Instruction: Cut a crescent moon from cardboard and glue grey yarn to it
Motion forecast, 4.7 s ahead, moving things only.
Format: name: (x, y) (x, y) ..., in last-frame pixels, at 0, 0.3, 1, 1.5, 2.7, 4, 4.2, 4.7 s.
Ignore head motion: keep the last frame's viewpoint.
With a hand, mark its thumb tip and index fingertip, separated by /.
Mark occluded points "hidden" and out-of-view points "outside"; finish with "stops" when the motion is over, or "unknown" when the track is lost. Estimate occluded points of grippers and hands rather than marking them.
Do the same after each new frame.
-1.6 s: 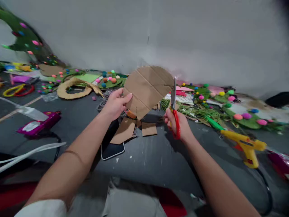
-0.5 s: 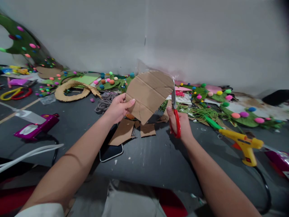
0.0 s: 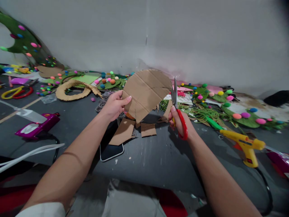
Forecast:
rounded cardboard piece: (146, 93) (146, 95) (148, 98) (148, 97) (143, 96) (142, 98) stops
left hand: (134, 99)/(132, 96) (135, 100)/(133, 96) (138, 102)/(135, 98) (138, 102)/(135, 99) (131, 99)/(130, 96) (130, 98)/(129, 95) stops
right hand: (170, 106)/(171, 120) (169, 107)/(170, 120) (170, 105)/(169, 120) (169, 107)/(177, 122) (169, 110)/(180, 123) (168, 110)/(173, 123) (167, 111)/(175, 124) (171, 110)/(175, 123)

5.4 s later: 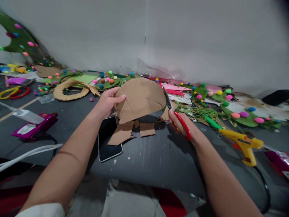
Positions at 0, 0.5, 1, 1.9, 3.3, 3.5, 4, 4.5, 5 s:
rounded cardboard piece: (140, 99) (138, 97) (138, 96) (138, 98) (139, 100) (139, 101) (139, 101) (139, 103) (138, 106)
right hand: (168, 111)/(172, 124) (168, 111)/(172, 125) (168, 111)/(172, 125) (166, 110)/(175, 123) (167, 113)/(175, 125) (166, 113)/(175, 126) (164, 115)/(177, 124) (166, 114)/(176, 125) (163, 118)/(178, 127)

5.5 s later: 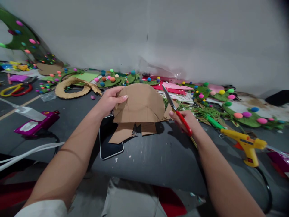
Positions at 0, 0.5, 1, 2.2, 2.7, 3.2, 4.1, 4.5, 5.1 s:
rounded cardboard piece: (140, 104) (149, 101) (137, 85) (139, 88) (140, 90) (141, 93) stops
red-handled scissors: (176, 111) (181, 105) (174, 108) (170, 112) (172, 110) stops
left hand: (129, 97)/(131, 89) (130, 90)/(131, 89) (139, 94)/(137, 88) (140, 96)/(138, 91) (140, 97)/(138, 90) (142, 99)/(140, 92) (141, 99)/(138, 89) (143, 101)/(141, 92) (142, 100)/(138, 88)
right hand: (167, 112)/(179, 123) (165, 110)/(170, 117) (165, 106)/(165, 119) (162, 111)/(171, 126) (166, 109)/(168, 123) (165, 110)/(169, 125) (167, 108)/(170, 123) stops

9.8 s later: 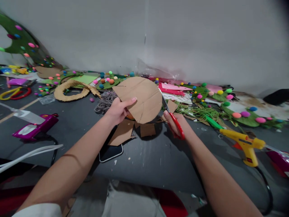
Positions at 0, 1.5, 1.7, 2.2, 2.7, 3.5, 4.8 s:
rounded cardboard piece: (140, 98) (142, 100) (142, 100) (140, 99) (141, 100) (142, 102) (143, 103)

